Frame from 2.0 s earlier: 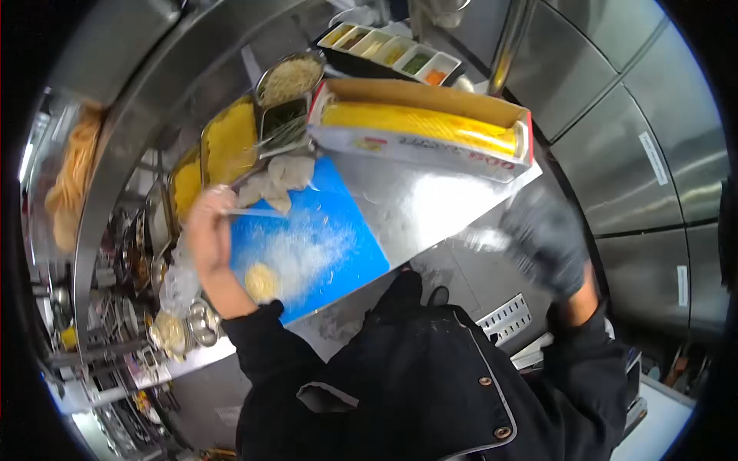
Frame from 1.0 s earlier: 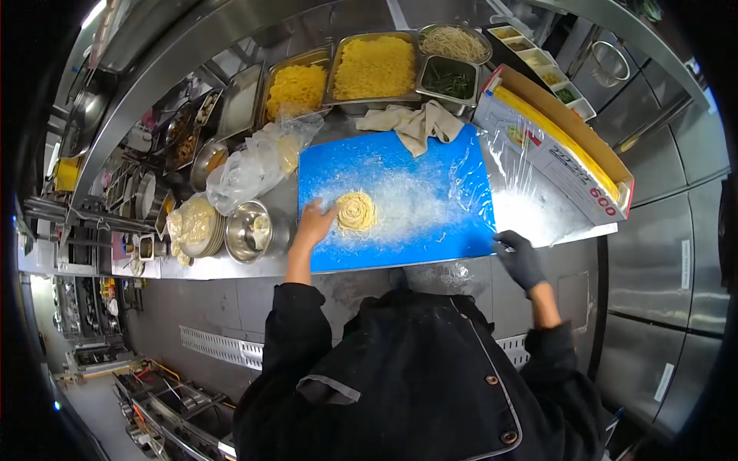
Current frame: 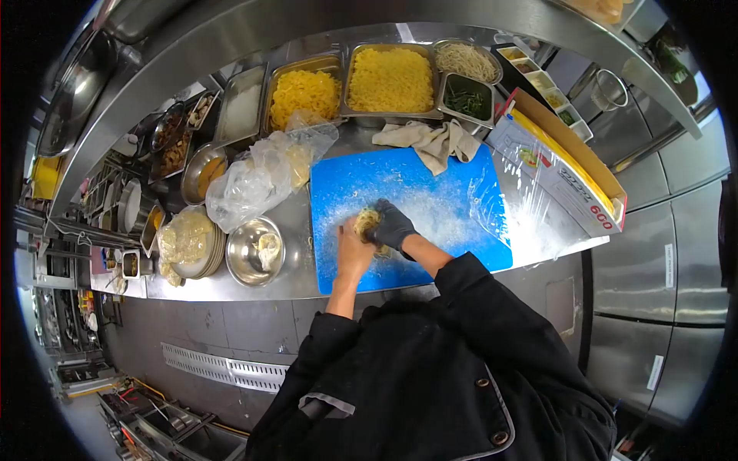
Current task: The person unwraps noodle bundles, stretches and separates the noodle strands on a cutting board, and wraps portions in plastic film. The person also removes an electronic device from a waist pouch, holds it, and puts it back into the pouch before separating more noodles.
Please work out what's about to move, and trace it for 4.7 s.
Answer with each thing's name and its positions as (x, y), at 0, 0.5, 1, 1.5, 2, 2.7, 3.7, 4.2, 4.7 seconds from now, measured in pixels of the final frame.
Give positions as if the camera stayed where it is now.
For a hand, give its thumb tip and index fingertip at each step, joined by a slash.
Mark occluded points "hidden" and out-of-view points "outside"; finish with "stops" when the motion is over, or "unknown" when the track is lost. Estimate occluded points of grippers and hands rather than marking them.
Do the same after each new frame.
coiled noodle bundle: (368, 225) (361, 234) (523, 195) (548, 205) (534, 194) (533, 206) stops
sheet of clear plastic film: (519, 202) (519, 202) (519, 202) (505, 198) (538, 176) (515, 174) (514, 173) (535, 197) (537, 220)
left hand: (375, 241)/(362, 217) (374, 255)/(360, 232) (461, 177)/(460, 173) (473, 215)/(464, 214) (575, 217)/(570, 217) (539, 193)/(539, 193) (536, 199)/(535, 195) (543, 206)/(540, 202) (543, 210)/(539, 200)
right hand: (369, 234)/(374, 211) (360, 250)/(361, 232) (522, 199)/(517, 176) (544, 203)/(546, 195) (532, 195)/(530, 188) (533, 202)/(526, 195) (563, 205)/(568, 195) (569, 240)/(576, 237) (558, 270)/(547, 273)

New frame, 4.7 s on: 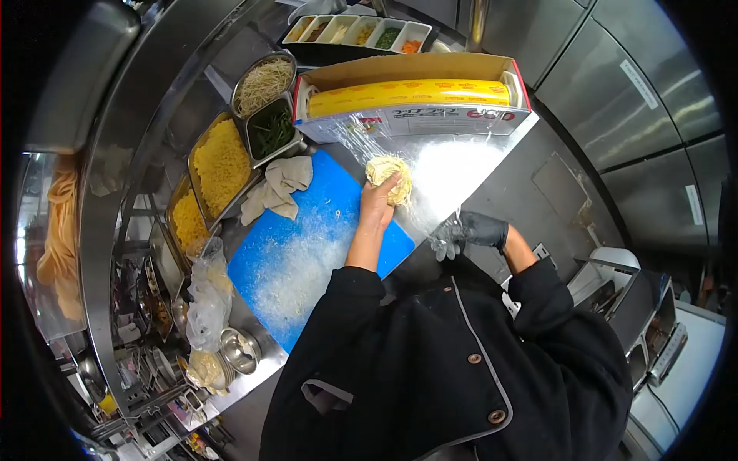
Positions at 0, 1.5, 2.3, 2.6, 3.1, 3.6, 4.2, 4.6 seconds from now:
coiled noodle bundle: (389, 179) (390, 181) (395, 183) (397, 186) (371, 188) (403, 163) (412, 161) (426, 177)
sheet of clear plastic film: (415, 179) (381, 152) (412, 138) (406, 144) (349, 163) (402, 154) (422, 156) (435, 171)
left hand: (398, 176)/(394, 164) (390, 184)/(386, 173) (387, 176)/(391, 169) (379, 173)/(388, 165) (333, 178)/(358, 162) (375, 174)/(380, 158) (386, 146)/(420, 136) (404, 151)/(400, 136)
right hand: (444, 240)/(438, 245) (359, 110)/(362, 106) (546, 108)/(549, 120) (429, 149)/(417, 143) (376, 211)/(360, 188) (413, 160)/(417, 125) (432, 185)/(422, 150) (434, 174)/(425, 158)

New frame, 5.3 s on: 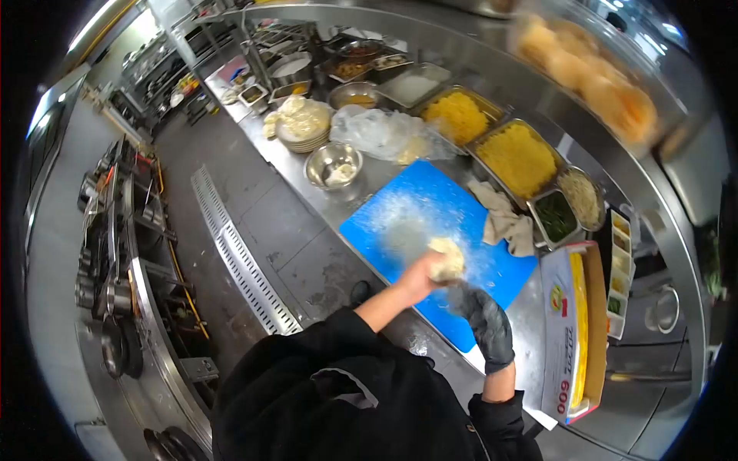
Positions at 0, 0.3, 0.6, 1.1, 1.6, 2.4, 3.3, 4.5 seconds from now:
coiled noodle bundle: (445, 259) (287, 177) (260, 126) (269, 106) (285, 112) stops
sheet of clear plastic film: (445, 259) (280, 170) (255, 121) (266, 99) (270, 108) hidden hidden hidden
left hand: (443, 255)/(455, 249) (276, 171)/(284, 168) (255, 122)/(253, 125) (267, 113)/(270, 113) (339, 274)/(341, 278) (283, 242)/(285, 245) (365, 325)/(365, 343) (387, 269)/(373, 294)
right hand: (492, 303)/(469, 285) (397, 281)/(397, 279) (388, 306)/(394, 307) outside (344, 398)/(339, 401) (342, 305)/(348, 304) (371, 366)/(362, 360) (372, 349)/(372, 344)

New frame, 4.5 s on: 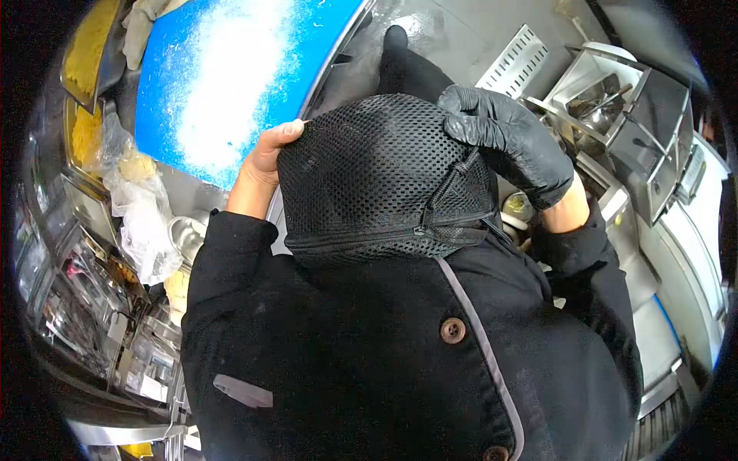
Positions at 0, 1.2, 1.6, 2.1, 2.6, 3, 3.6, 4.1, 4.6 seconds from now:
black electronic device with barcode label: hidden hidden hidden hidden hidden (360, 154) (365, 163) (382, 148) (384, 157)
left hand: (275, 123)/(332, 124) (343, 110)/(347, 109) (359, 160)/(350, 127) (400, 192)/(399, 174) (364, 162)/(348, 140) (348, 192)/(332, 191) (353, 209)/(339, 170) (346, 169)/(333, 119) (360, 179)/(373, 110)
right hand: (453, 119)/(437, 116) (456, 123)/(452, 116) (448, 137)/(427, 117) (423, 103)/(411, 92) (407, 128)/(412, 101) (439, 173)/(424, 133) (393, 164)/(391, 132) (382, 160)/(412, 122) (410, 173)/(412, 118)

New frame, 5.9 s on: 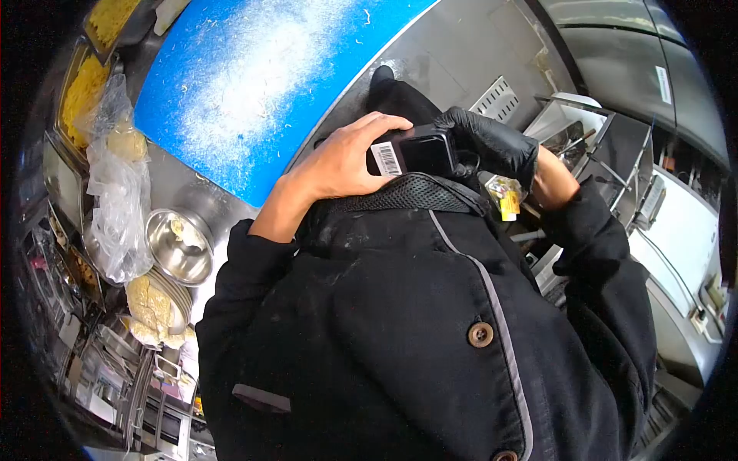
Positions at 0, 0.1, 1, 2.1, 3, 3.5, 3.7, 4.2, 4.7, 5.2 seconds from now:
black electronic device with barcode label: (413, 153) (411, 153) (404, 138) (412, 146) (411, 149) (399, 150) (389, 150) (372, 164) (432, 162) hidden
left hand: (398, 175)/(406, 125) (399, 174)/(408, 124) (395, 168)/(395, 119) (400, 173)/(404, 124) (398, 174)/(402, 126) (378, 165)/(386, 122) (349, 159)/(356, 131) (330, 160)/(321, 155) (384, 170)/(391, 152) (441, 150)/(436, 136)
right hand: (444, 111)/(431, 140) (442, 112)/(430, 134) (435, 155)/(421, 98) (441, 159)/(435, 109) (440, 164)/(436, 112) (442, 171)/(427, 133) (441, 165)/(419, 141) (407, 174)/(394, 145) (464, 164)/(467, 148) (496, 150)/(496, 144)

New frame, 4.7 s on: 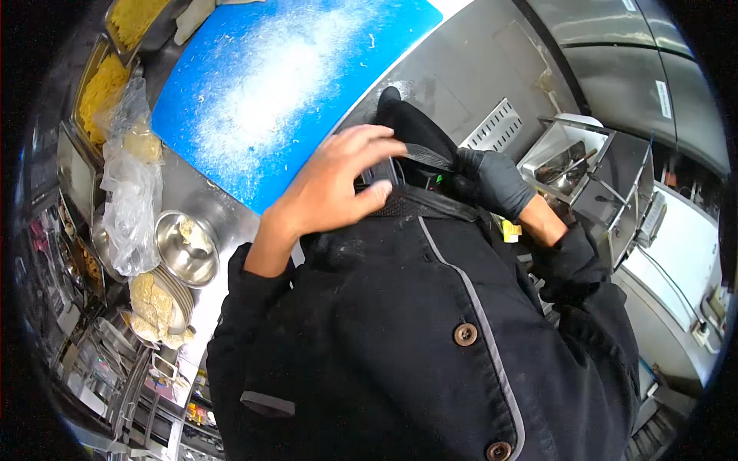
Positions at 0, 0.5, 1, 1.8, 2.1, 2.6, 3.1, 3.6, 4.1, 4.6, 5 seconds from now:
small clear bag of noodles: (137, 135) (137, 135) (137, 135) (137, 135) (137, 135) (137, 135) (137, 135) (137, 135) (137, 135) (115, 115) (214, 87)
left hand: (380, 184)/(388, 168) (434, 167)/(430, 154) (462, 87)/(453, 72) (375, 173)/(364, 170) (381, 168)/(369, 168) (384, 149)/(377, 148) (371, 146)/(367, 150) (425, 97)/(424, 98) (253, 129)/(254, 134) (119, 111)/(121, 111) (249, 109)/(247, 101)
right hand: (459, 182)/(462, 166) (489, 168)/(490, 163) (491, 95)/(493, 100) (412, 93)/(401, 86) (392, 128)/(380, 136) (402, 100)/(399, 94) (484, 74)/(476, 73) (461, 61)/(446, 54) (429, 74)/(424, 75) (400, 131)/(400, 126) (267, 58)/(266, 59)

